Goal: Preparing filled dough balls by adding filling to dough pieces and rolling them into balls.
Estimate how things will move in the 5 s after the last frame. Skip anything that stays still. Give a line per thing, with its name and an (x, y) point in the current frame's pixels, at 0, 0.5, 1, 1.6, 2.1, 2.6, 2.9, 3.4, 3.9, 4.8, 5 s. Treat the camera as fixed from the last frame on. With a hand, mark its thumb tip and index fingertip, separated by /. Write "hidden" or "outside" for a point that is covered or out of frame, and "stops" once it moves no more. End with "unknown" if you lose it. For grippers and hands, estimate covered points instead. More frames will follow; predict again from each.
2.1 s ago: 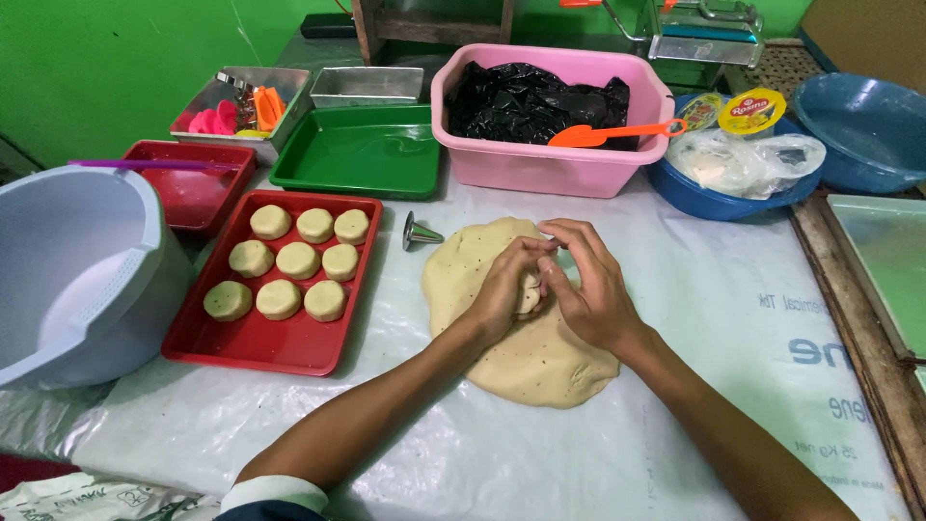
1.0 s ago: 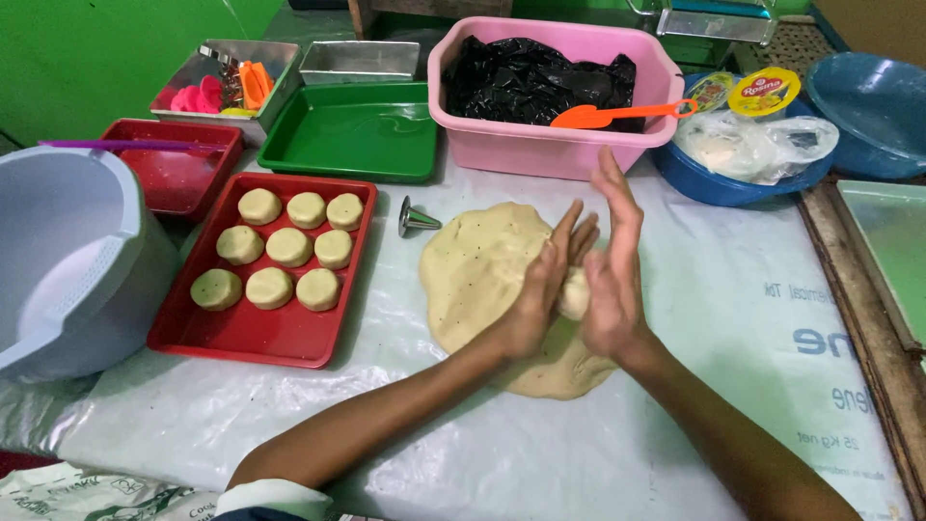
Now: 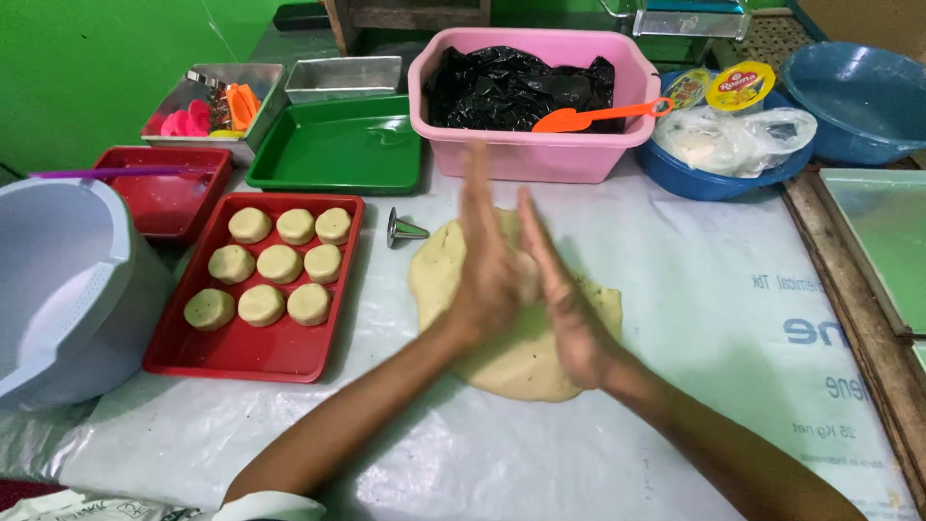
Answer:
round dough ball: (525, 276) (519, 275) (528, 284) (526, 279) (528, 287) (578, 306) (553, 294) (534, 287) (531, 283) (619, 314) (538, 297)
left hand: (536, 255)/(484, 151) (501, 250)/(464, 134) (505, 256)/(494, 146) (497, 251)/(469, 137) (506, 262)/(489, 160) (615, 316)/(589, 209) (556, 278)/(514, 195) (521, 261)/(495, 181) (520, 250)/(510, 148) (645, 425)/(633, 254) (539, 269)/(492, 161)
right hand: (568, 291)/(529, 186) (554, 259)/(508, 202) (558, 248)/(517, 220) (591, 244)/(510, 219) (555, 246)/(514, 208) (602, 252)/(565, 206) (597, 281)/(558, 180) (566, 264)/(523, 202) (566, 260)/(518, 217) (666, 224)/(602, 169) (550, 270)/(543, 252)

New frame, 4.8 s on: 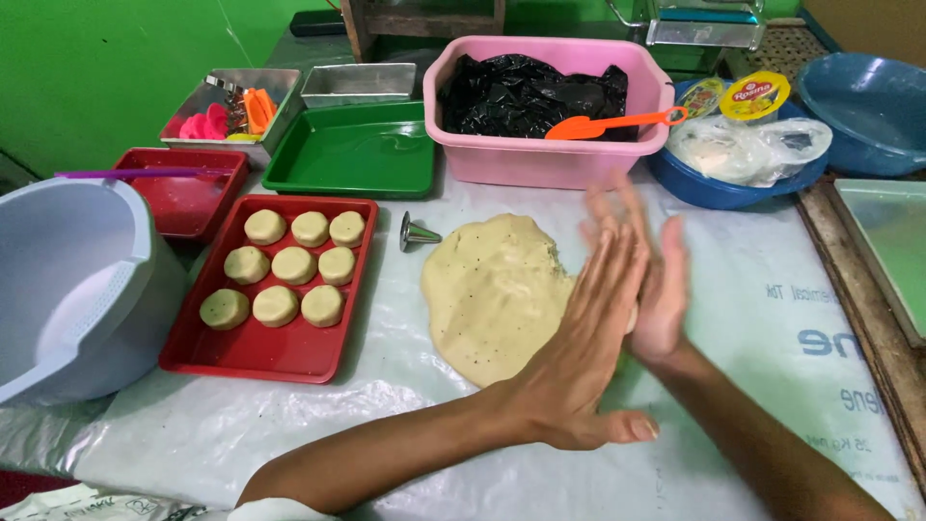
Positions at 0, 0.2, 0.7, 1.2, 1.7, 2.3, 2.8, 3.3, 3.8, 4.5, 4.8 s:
round dough ball: (629, 316) (547, 298) (553, 259) (539, 279) (542, 268) (547, 287) (550, 283) (543, 278) (548, 281) (553, 279) (556, 281)
left hand: (655, 424)/(644, 257) (549, 270)/(505, 163) (548, 231)/(539, 259) (543, 253)/(549, 240) (548, 277)/(542, 228) (553, 277)/(539, 225) (559, 302)/(536, 220) (554, 274)/(541, 225) (560, 294)/(543, 224) (561, 286)/(546, 223) (566, 304)/(548, 221)
right hand: (676, 228)/(613, 173) (559, 272)/(552, 254) (525, 275)/(545, 256) (509, 308)/(522, 241) (521, 300)/(529, 240) (516, 305)/(518, 253) (525, 297)/(520, 256) (517, 305)/(518, 254) (523, 295)/(522, 262) (523, 302)/(540, 263) (525, 295)/(534, 274)

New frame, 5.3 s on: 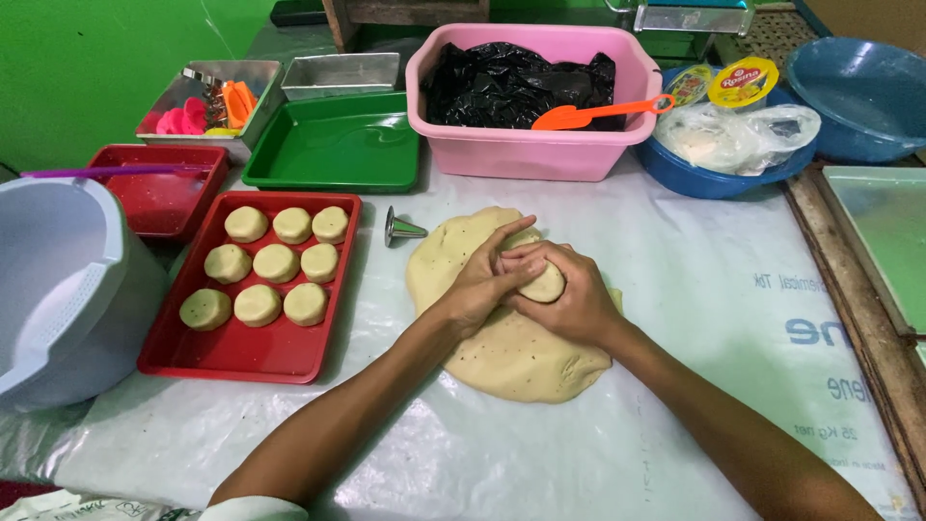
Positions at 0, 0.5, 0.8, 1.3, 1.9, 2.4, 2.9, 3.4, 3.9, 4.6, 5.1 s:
round dough ball: (541, 281) (532, 276) (519, 264) (516, 273) (511, 273) (510, 274) (506, 262) (525, 269) (535, 281) (570, 282) (780, 197)
left hand: (537, 267)/(529, 220) (560, 303)/(549, 229) (556, 287)/(545, 235) (560, 299)/(552, 274) (553, 295)/(548, 277) (553, 298)/(548, 275) (538, 262)/(534, 245) (538, 270)/(520, 223) (555, 306)/(535, 212) (574, 258)/(557, 203) (685, 261)/(699, 267)
right hand: (508, 297)/(514, 269) (512, 293)/(525, 261) (513, 285)/(521, 253) (518, 279)/(507, 264) (518, 282)/(497, 262) (509, 280)/(501, 266) (503, 293)/(518, 224) (510, 285)/(530, 252) (511, 302)/(517, 270) (571, 299)/(561, 250) (788, 194)/(767, 153)

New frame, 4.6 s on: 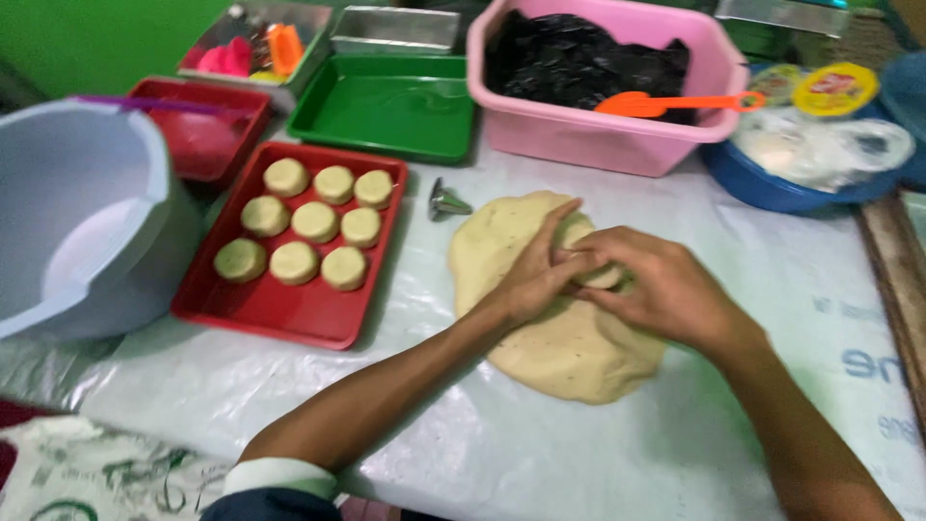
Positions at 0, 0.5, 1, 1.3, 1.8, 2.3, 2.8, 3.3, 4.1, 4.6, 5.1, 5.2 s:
round dough ball: (600, 271) (806, 195) (437, 224) (422, 232) (410, 232) (229, 367) stops
small lump of dough: hidden hidden hidden hidden hidden hidden hidden hidden (595, 292) (639, 271) (612, 251) (574, 267)
left hand: (596, 255)/(578, 202) (710, 256)/(720, 266) (796, 397)/(829, 349) (848, 408)/(846, 369) (829, 403)/(832, 358) (717, 356)/(719, 336) (566, 268)/(579, 262) (569, 282)/(566, 262) (597, 309)/(575, 251) (596, 310)/(578, 253) (554, 261)/(565, 240) (552, 252)/(576, 244)
right hand: (593, 295)/(584, 246) (808, 198)/(788, 158) (446, 258)/(433, 204) (457, 245)/(423, 224) (444, 250)/(418, 222) (624, 254)/(610, 223) (586, 294)/(603, 279) (583, 306)/(588, 291) (581, 270)/(587, 311) (640, 232)/(646, 281) (663, 242)/(622, 226) (609, 265)/(581, 245)

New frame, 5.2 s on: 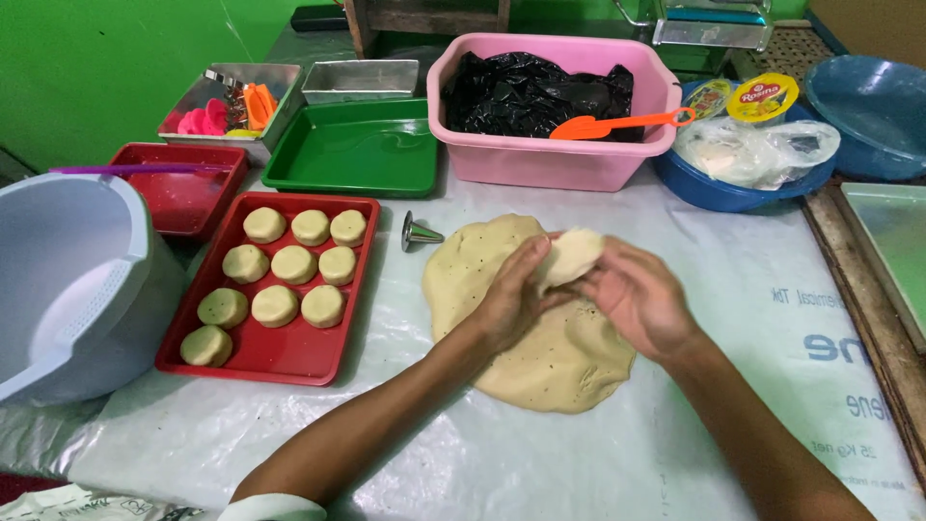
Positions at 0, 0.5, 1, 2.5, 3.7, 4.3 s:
small lump of dough: (570, 256) (526, 267) (533, 276) stops
left hand: (549, 239)/(573, 234) (552, 261)/(566, 248) (559, 269)/(567, 281) (566, 271)/(576, 249) (546, 245)/(553, 283) (554, 276)/(569, 260)
right hand: (606, 254)/(578, 234) (598, 309)/(602, 290) (645, 354)/(623, 319) (593, 275)/(595, 219) (568, 276)/(563, 264) (587, 263)/(577, 255)

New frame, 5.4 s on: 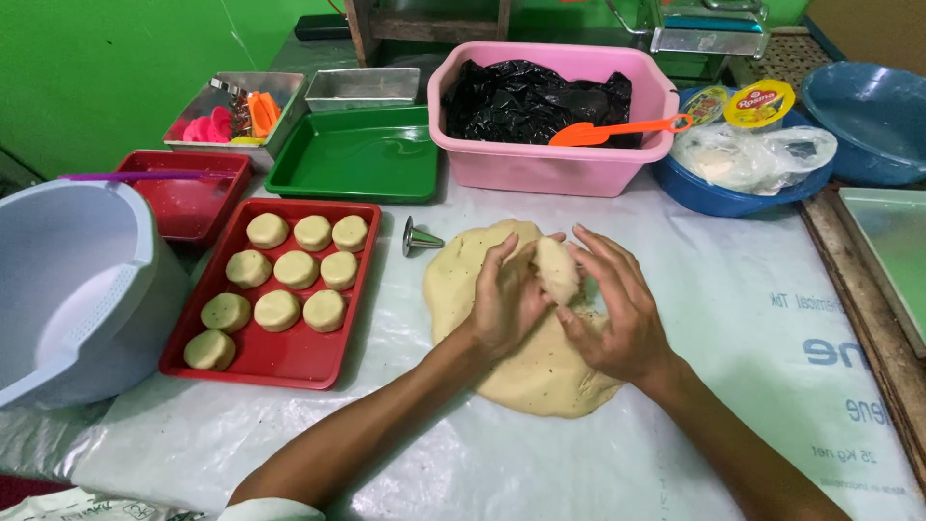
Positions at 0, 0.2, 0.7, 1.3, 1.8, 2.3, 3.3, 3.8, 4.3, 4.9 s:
small lump of dough: (556, 269) (590, 301) (641, 288) (547, 306) (541, 289) (552, 298) (549, 301) (553, 297) (558, 297) (547, 302)
left hand: (512, 232)/(567, 240) (528, 251)/(591, 268) (533, 247)/(586, 262) (553, 267)/(578, 258) (578, 285)/(583, 276) (578, 282)/(568, 319) (561, 260)/(564, 269) (573, 271)/(587, 269) (570, 298)/(583, 263) (588, 286)/(559, 325)
right hand: (555, 304)/(565, 249) (560, 295)/(561, 262) (607, 249)/(607, 306) (549, 321)/(540, 256) (613, 304)/(607, 279) (623, 330)/(620, 323) (572, 301)/(556, 291) (583, 292)/(582, 257) (597, 272)/(592, 251) (593, 273)/(584, 256)

